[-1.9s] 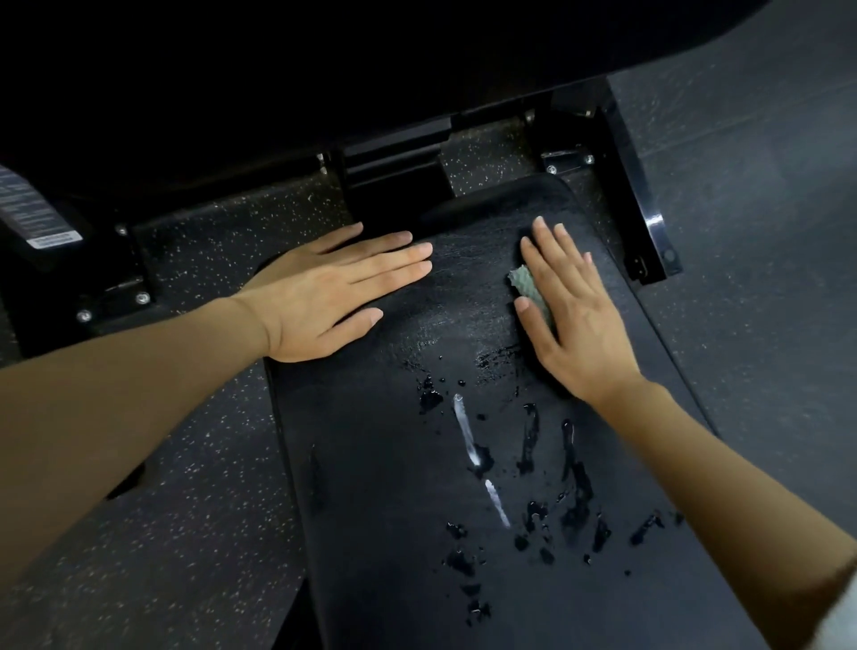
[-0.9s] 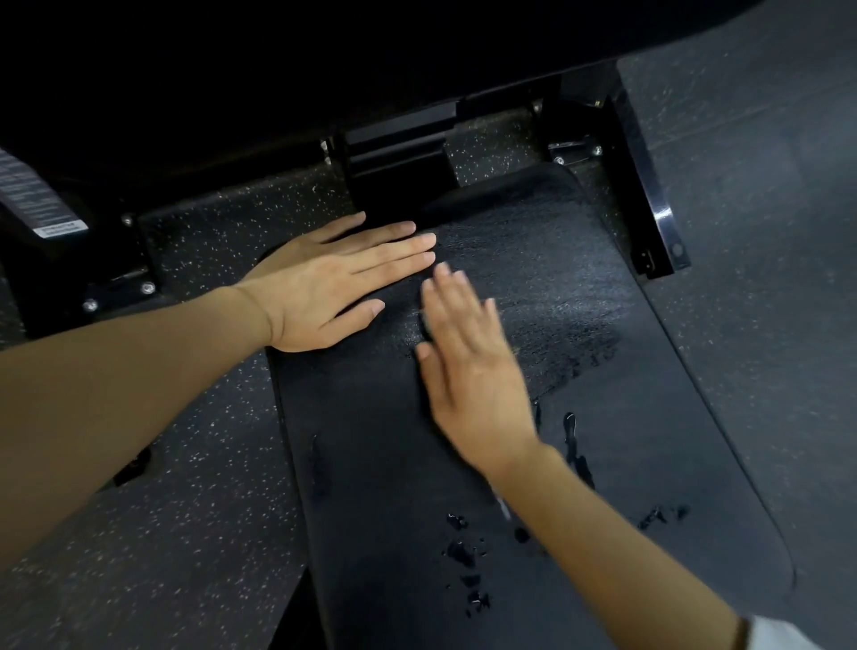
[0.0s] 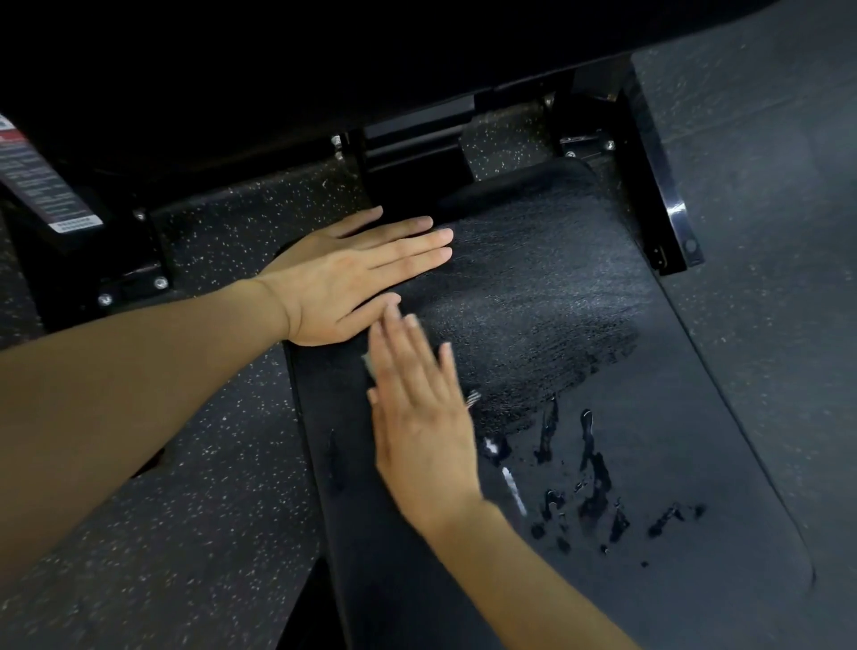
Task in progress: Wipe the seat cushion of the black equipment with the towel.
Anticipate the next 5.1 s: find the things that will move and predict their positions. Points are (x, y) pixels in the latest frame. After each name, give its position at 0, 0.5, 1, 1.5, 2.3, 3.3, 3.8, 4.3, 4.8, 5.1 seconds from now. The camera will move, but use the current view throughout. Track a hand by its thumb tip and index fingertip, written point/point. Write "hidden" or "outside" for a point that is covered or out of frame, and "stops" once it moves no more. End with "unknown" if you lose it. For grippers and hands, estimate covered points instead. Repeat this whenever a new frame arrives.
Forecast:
small green towel: (370, 365) (445, 339) (299, 401) (435, 353) (354, 390) (444, 369) (459, 373) (538, 361) (498, 391) (518, 388)
left hand: (398, 289)/(443, 246) (398, 287)/(444, 244) (393, 284)/(444, 245) (396, 286)/(443, 244) (393, 287)/(444, 246) (399, 291)/(442, 244) (426, 315)/(453, 251) (455, 335)/(480, 269) (471, 340)/(495, 276) (479, 343)/(502, 276)
right hand: (385, 380)/(390, 318) (479, 363)/(469, 296) (329, 440)/(319, 356) (462, 383)/(459, 312) (398, 420)/(377, 344) (491, 408)/(462, 330) (486, 418)/(475, 341) (589, 396)/(557, 325) (518, 431)/(512, 352) (567, 422)/(529, 344)

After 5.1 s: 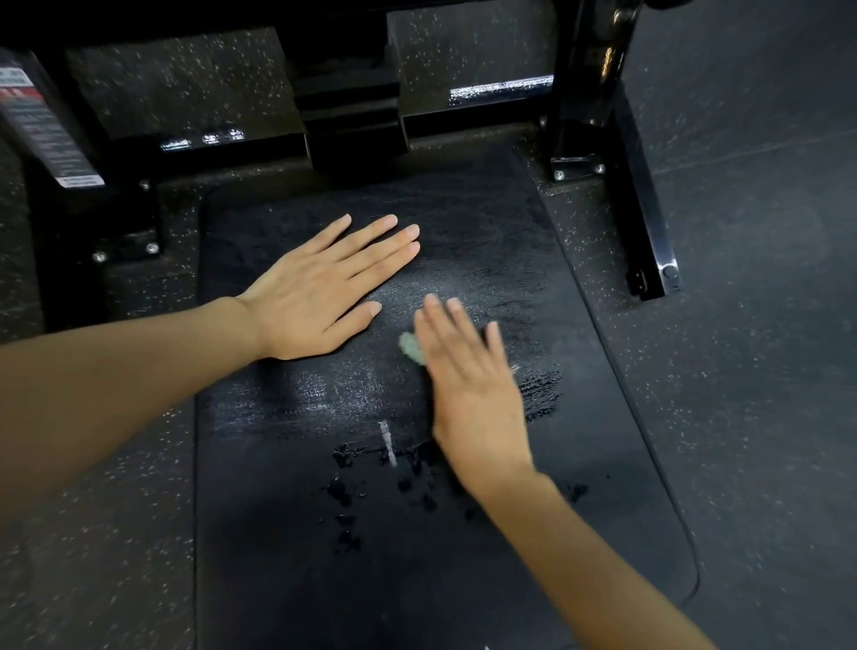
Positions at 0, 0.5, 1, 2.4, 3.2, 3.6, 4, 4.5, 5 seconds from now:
small green towel: (412, 347) (527, 295) (466, 337) (537, 318) (510, 367) (484, 334) (304, 402) (438, 391) (250, 413)
left hand: (380, 298)/(411, 238) (395, 302)/(427, 242) (422, 311)/(452, 252) (418, 309)/(454, 248) (418, 315)/(450, 258) (365, 343)/(415, 304) (339, 341)/(393, 305) stops
right hand: (461, 390)/(426, 304) (553, 335)/(546, 270) (510, 369)/(485, 298) (566, 335)/(552, 279) (522, 383)/(536, 338) (494, 357)/(513, 312) (322, 460)/(336, 377) (460, 432)/(474, 363) (268, 475)/(284, 385)

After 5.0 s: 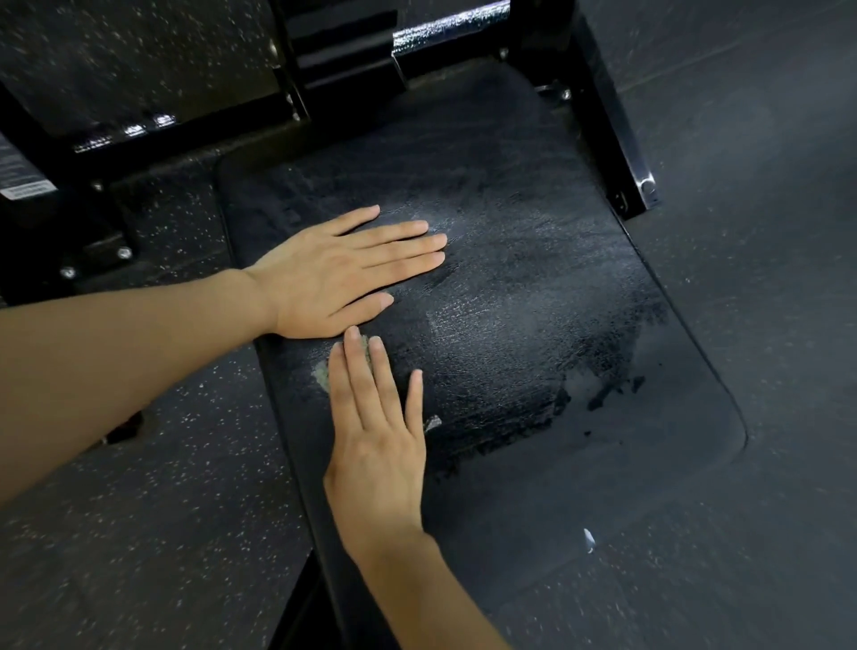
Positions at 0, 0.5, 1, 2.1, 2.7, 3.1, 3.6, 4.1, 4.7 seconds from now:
small green towel: (324, 374) (466, 339) (278, 406) (305, 415) (314, 434) (441, 404) (525, 364) (530, 379) (556, 382)
left hand: (391, 291)/(436, 248) (391, 296)/(432, 249) (390, 297)/(430, 252) (390, 298)/(430, 251) (397, 308)/(431, 253) (412, 320)/(445, 260) (443, 331)/(468, 269) (481, 338)/(502, 277) (522, 347)/(546, 286)
right hand: (357, 427)/(348, 343) (496, 379)/(493, 306) (311, 464)/(296, 373) (353, 448)/(328, 371) (349, 478)/(325, 405) (493, 441)/(459, 362) (557, 416)/(550, 336) (577, 414)/(549, 341) (598, 431)/(576, 351)

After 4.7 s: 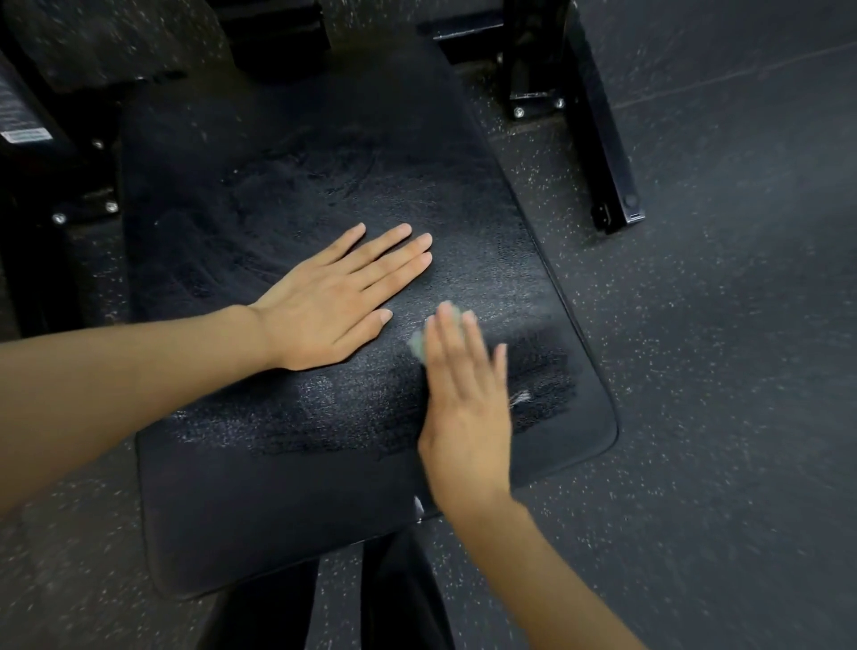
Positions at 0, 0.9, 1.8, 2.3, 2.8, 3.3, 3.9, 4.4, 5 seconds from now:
small green towel: (419, 346) (513, 363) (524, 322) (502, 288) (525, 376) (541, 329) (450, 382) (481, 373) (392, 408)
left hand: (389, 305)/(423, 248) (416, 309)/(449, 254) (430, 306)/(462, 251) (429, 307)/(463, 250) (437, 330)/(458, 266) (435, 339)/(462, 276) (430, 346)/(460, 288) (384, 363)/(433, 324) (345, 359)/(401, 329)
right hand: (459, 404)/(441, 316) (549, 397)/(538, 328) (562, 354)/(546, 286) (535, 323)/(527, 250) (557, 403)/(547, 342) (552, 339)/(562, 304) (485, 414)/(476, 347) (498, 405)/(509, 349) (429, 444)/(417, 370)

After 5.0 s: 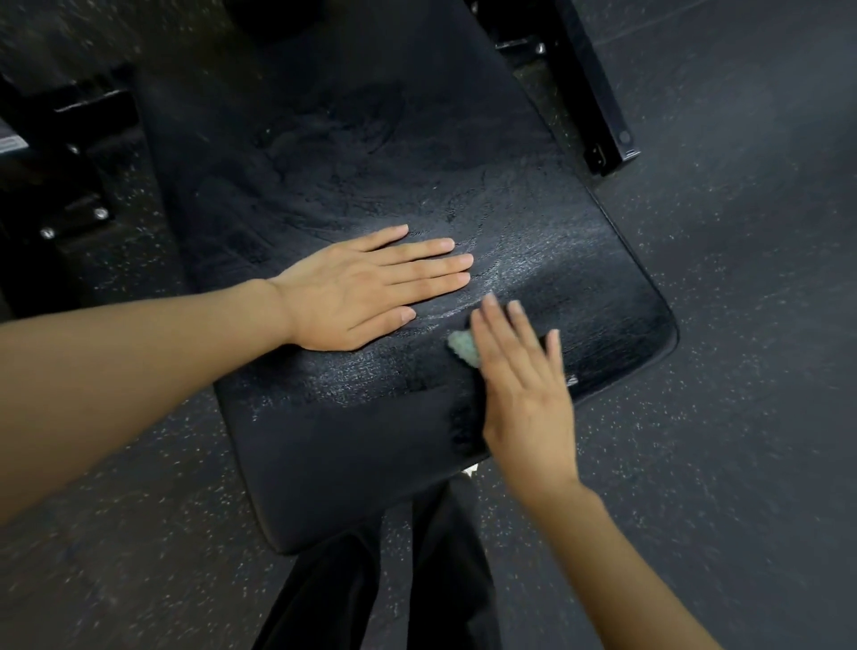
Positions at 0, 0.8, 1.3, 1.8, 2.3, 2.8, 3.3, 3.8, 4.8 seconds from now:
small green towel: (463, 346) (362, 376) (491, 328) (304, 406) (403, 372) (223, 436) (299, 395) (343, 392) (388, 406)
left hand: (412, 305)/(461, 269) (411, 300)/(462, 268) (412, 297)/(462, 262) (413, 296)/(461, 261) (392, 315)/(437, 269) (359, 322)/(410, 281) stops
right hand: (506, 374)/(482, 306) (398, 431)/(379, 349) (528, 364)/(519, 293) (339, 461)/(320, 379) (438, 420)/(434, 340) (260, 482)/(246, 399) (330, 449)/(329, 363) (387, 433)/(372, 354) (424, 453)/(417, 374)

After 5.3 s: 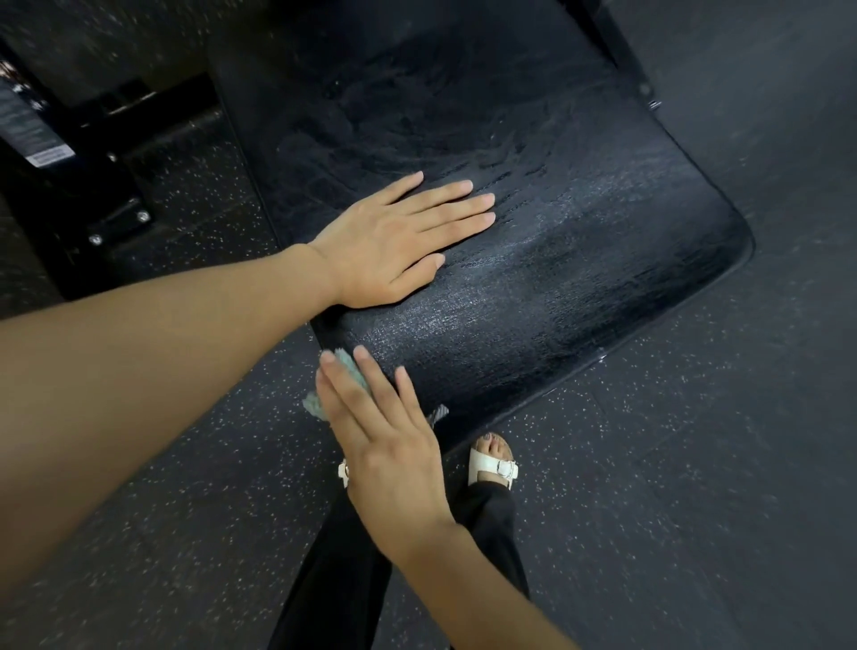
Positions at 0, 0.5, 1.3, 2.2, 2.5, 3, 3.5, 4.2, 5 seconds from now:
small green towel: (324, 395) (409, 405) (589, 274) (603, 288) (611, 274) (607, 284) (605, 273) (679, 219) (562, 277)
left hand: (441, 252)/(484, 210) (444, 255)/(484, 209) (476, 270)/(501, 211) (513, 270)/(544, 216) (520, 268)/(550, 215) (529, 258)/(559, 206) (527, 256)/(560, 203) (520, 257)/(557, 206) (522, 250)/(558, 207)
right hand: (362, 422)/(329, 367) (465, 436)/(418, 363) (628, 296)/(604, 238) (647, 311)/(629, 248) (645, 306)/(634, 245) (646, 302)/(628, 243) (634, 308)/(628, 242) (710, 249)/(705, 193) (569, 292)/(594, 252)

